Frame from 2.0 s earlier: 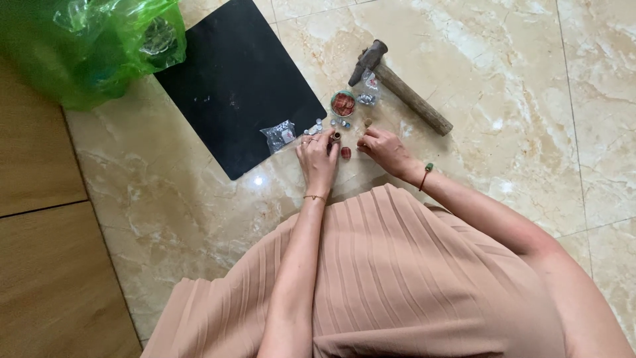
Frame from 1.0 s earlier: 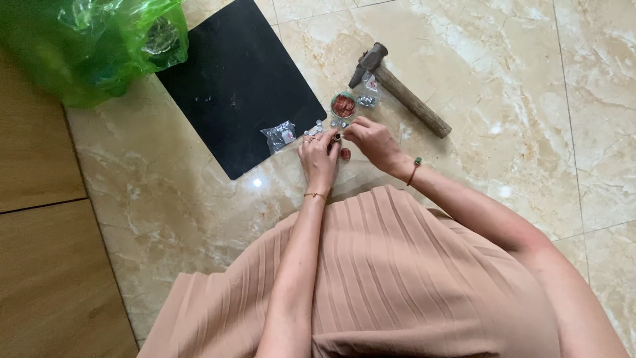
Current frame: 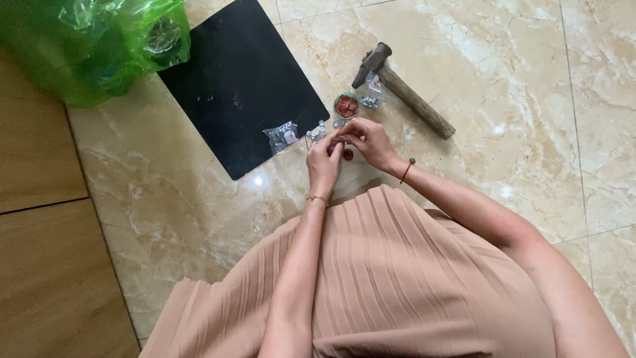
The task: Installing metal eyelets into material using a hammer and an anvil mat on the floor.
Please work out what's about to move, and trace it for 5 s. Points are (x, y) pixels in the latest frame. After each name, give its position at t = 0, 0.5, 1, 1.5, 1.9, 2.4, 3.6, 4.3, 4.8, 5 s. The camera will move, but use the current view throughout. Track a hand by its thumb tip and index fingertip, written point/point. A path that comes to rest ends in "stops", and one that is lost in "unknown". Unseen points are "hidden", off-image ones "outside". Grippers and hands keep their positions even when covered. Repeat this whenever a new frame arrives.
wooden-handled hammer: (401, 89) (401, 89) (401, 89) (401, 89) (401, 89) (401, 89) (406, 82) (372, 140) stops
small brass punch: hidden hidden hidden hidden (368, 129) (337, 138) (345, 135) hidden hidden hidden
right hand: (343, 137)/(344, 133) (346, 135)/(343, 132) (343, 132)/(342, 129) (372, 124)/(370, 116) (368, 131)/(369, 127) (341, 137)/(337, 136) (399, 87)/(409, 71) (365, 147)/(379, 142) stops

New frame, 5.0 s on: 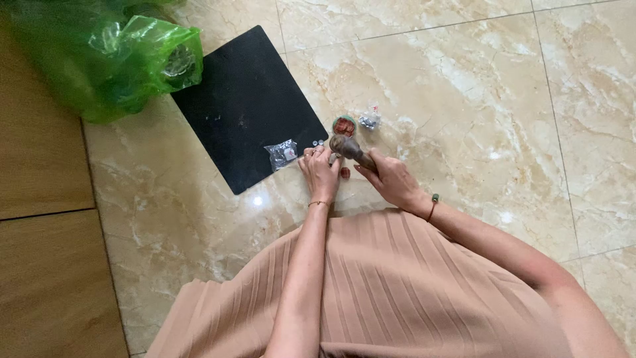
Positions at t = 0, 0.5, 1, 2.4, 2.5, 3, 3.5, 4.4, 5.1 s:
wooden-handled hammer: (365, 160) (361, 164) (362, 158) (363, 157) (366, 152) (366, 155) (417, 136) (421, 147) (421, 147)
hollow brass die: (334, 157) (333, 159) (335, 156) (335, 155) (337, 155) (336, 154) (334, 155) (341, 159) (347, 160)
left hand: (341, 158)/(334, 155) (341, 158)/(334, 152) (341, 157)/(336, 153) (341, 156)/(337, 149) (341, 157)/(338, 150) (341, 156)/(337, 150) (338, 158)/(333, 147) (347, 163)/(344, 154) (343, 156)/(348, 157)
right hand: (360, 167)/(373, 163) (357, 170)/(370, 165) (359, 165)/(372, 161) (360, 164)/(372, 162) (362, 159)/(374, 157) (363, 162)/(374, 158) (412, 142)/(425, 136) (361, 150)/(364, 143) (351, 165)/(349, 153)

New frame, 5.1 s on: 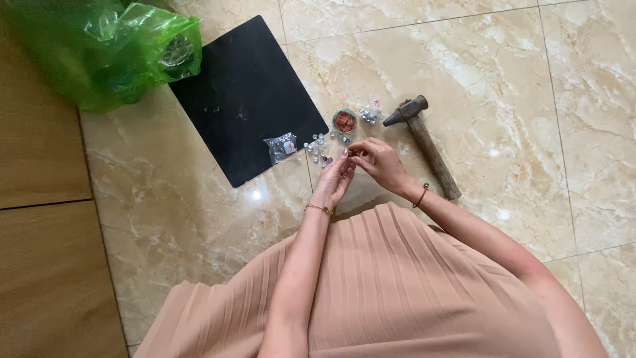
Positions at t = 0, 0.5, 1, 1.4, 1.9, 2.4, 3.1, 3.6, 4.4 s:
hollow brass die: (349, 155) (351, 157) (350, 152) (351, 155) (329, 150) (338, 150) (344, 151) stops
left hand: (345, 151)/(349, 152) (347, 155)/(353, 155) (348, 150)/(352, 145) (344, 152)/(351, 151) (321, 149)/(326, 143) (340, 156)/(339, 137) (343, 156)/(344, 139) (344, 157)/(344, 141) (342, 159)/(343, 150)
right hand: (353, 160)/(351, 148) (356, 159)/(355, 151) (356, 156)/(354, 144) (355, 157)/(357, 148) (383, 140)/(382, 133) (360, 150)/(360, 140) (354, 152)/(354, 145) stops

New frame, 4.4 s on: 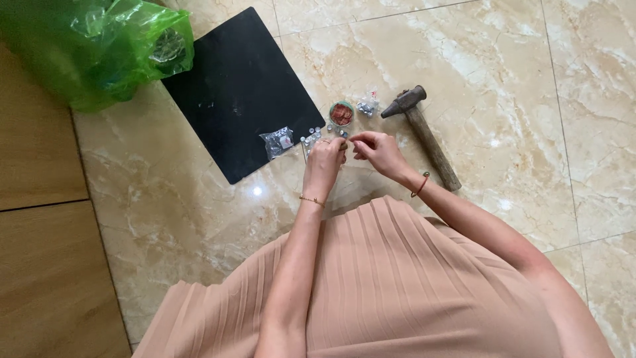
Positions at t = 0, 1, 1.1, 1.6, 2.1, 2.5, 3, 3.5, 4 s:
hollow brass die: (343, 146) (339, 117) (345, 111) (314, 64) (272, 235) outside outside outside outside
left hand: (342, 152)/(343, 143) (329, 117)/(339, 102) (334, 109)/(346, 93) (280, 65)/(303, 45) (245, 242)/(267, 219) outside/(90, 324) outside outside outside
right hand: (356, 143)/(351, 140) (452, 342)/(426, 312) (436, 331)/(426, 296) (444, 292)/(446, 281) (360, 275)/(369, 257) (302, 228)/(309, 211) (197, 221)/(222, 208) outside unknown

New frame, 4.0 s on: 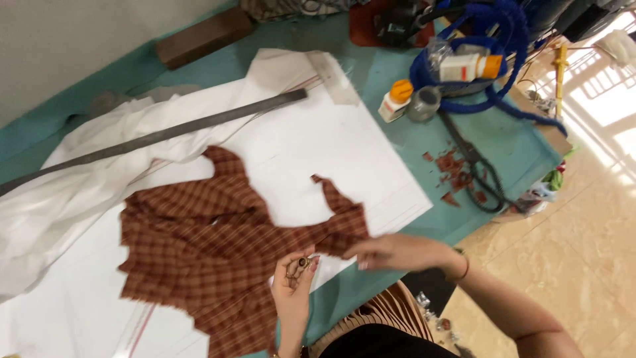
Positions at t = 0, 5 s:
hollow brass die: (303, 263) (332, 198)
left hand: (311, 265)/(304, 253) (340, 201)/(328, 196)

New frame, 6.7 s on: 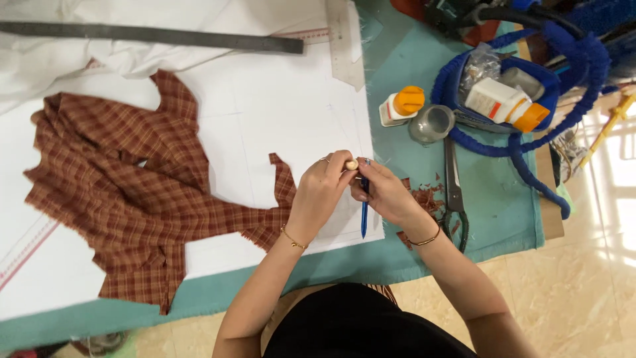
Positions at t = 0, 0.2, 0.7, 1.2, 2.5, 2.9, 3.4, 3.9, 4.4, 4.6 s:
hollow brass die: (352, 164) (339, 170) (305, 186) (369, 220) (446, 280) (435, 327) outside outside (383, 303) (376, 299)
blue pen: (365, 204) (352, 199) (342, 249) (433, 279) (447, 347) outside outside outside (372, 335) (368, 326)
small red plaid fabric circle: hidden hidden hidden hidden hidden outside outside outside (366, 328) (362, 321)
small metal button piece: hidden hidden hidden hidden (408, 302) (397, 340) outside outside (365, 305) (358, 299)
left hand: (355, 170)/(349, 160) (340, 171)/(340, 162) (306, 191)/(307, 179) (357, 213)/(371, 211) (434, 265)/(452, 280) (430, 310)/(442, 331) outside (409, 353)/outside (383, 296)/(385, 305) (374, 291)/(375, 301)
right hand: (363, 161)/(352, 171) (353, 157)/(345, 171) (349, 199)/(328, 200) (492, 308)/(457, 272) (434, 331)/(444, 314) outside outside outside (369, 330)/(368, 330) (363, 321)/(362, 321)

